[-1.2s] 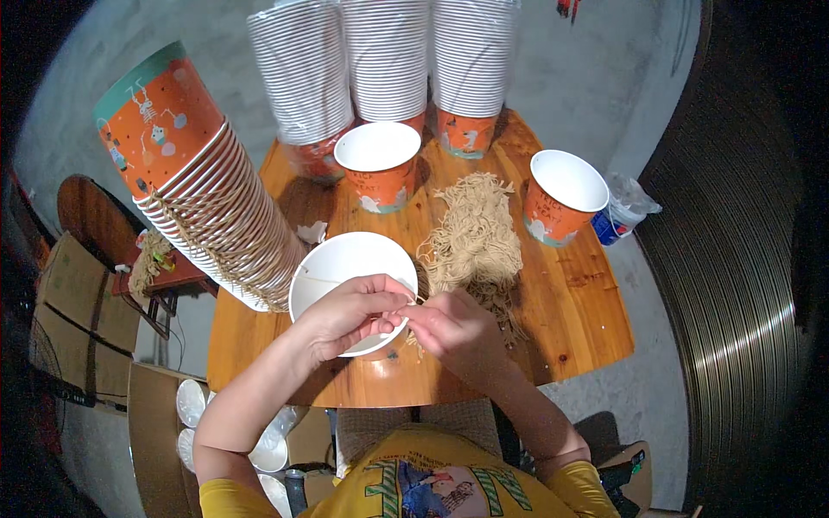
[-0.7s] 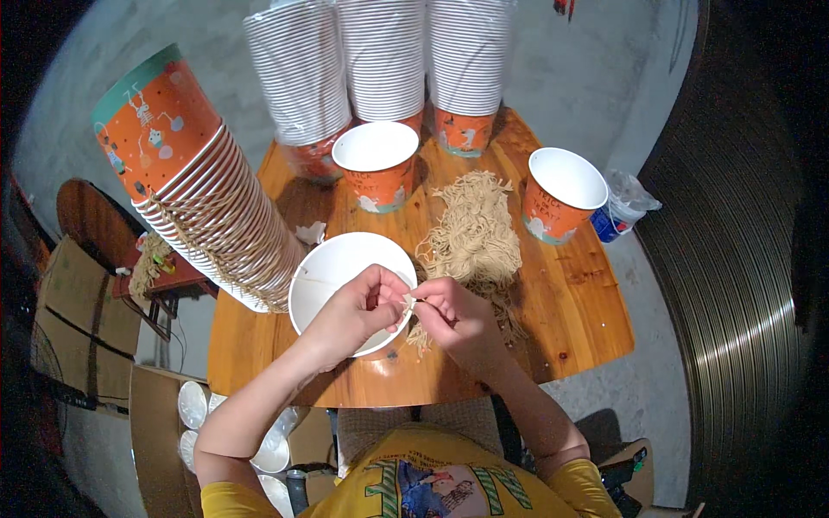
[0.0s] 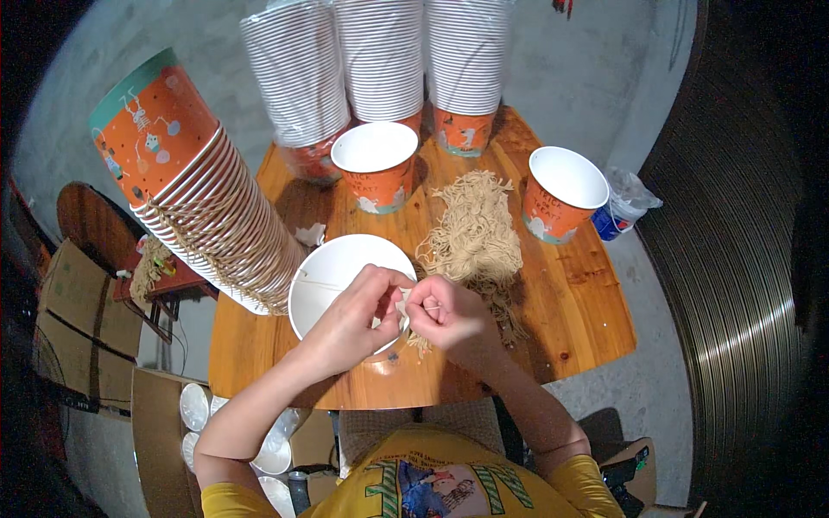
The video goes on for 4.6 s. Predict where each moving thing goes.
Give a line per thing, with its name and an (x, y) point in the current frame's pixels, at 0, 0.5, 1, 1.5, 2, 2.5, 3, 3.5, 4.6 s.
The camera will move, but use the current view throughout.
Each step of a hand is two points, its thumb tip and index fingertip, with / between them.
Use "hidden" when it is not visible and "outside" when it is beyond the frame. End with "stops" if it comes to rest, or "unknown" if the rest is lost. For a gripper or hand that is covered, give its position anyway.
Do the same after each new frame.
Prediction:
piece of tan twine: (403, 303) (403, 310) (403, 307) (406, 311) (406, 305) (409, 308) (406, 310) (409, 308) (399, 319)
left hand: (398, 314)/(404, 289) (393, 315)/(393, 303) (400, 322)/(401, 301) (401, 313)/(394, 309) (400, 314)/(393, 284) (400, 312)/(394, 280) (402, 312)/(398, 280) (401, 316)/(401, 299) (392, 312)/(389, 305)
right hand: (411, 308)/(417, 307) (414, 309)/(418, 302) (416, 312)/(423, 307) (417, 313)/(424, 310) (419, 307)/(424, 306) (420, 308)/(424, 300) (426, 320)/(421, 314) (420, 311)/(424, 313) (408, 339)/(412, 335)

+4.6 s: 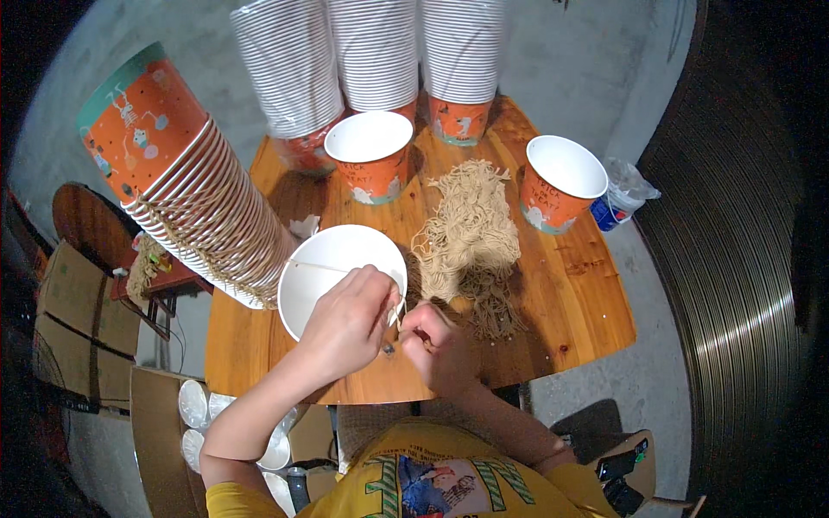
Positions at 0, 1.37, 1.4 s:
left hand: (388, 305)/(384, 297) (385, 337)/(387, 338) (386, 337)/(388, 338)
right hand: (405, 332)/(409, 328) (399, 376)/(393, 372) (399, 375)/(393, 371)

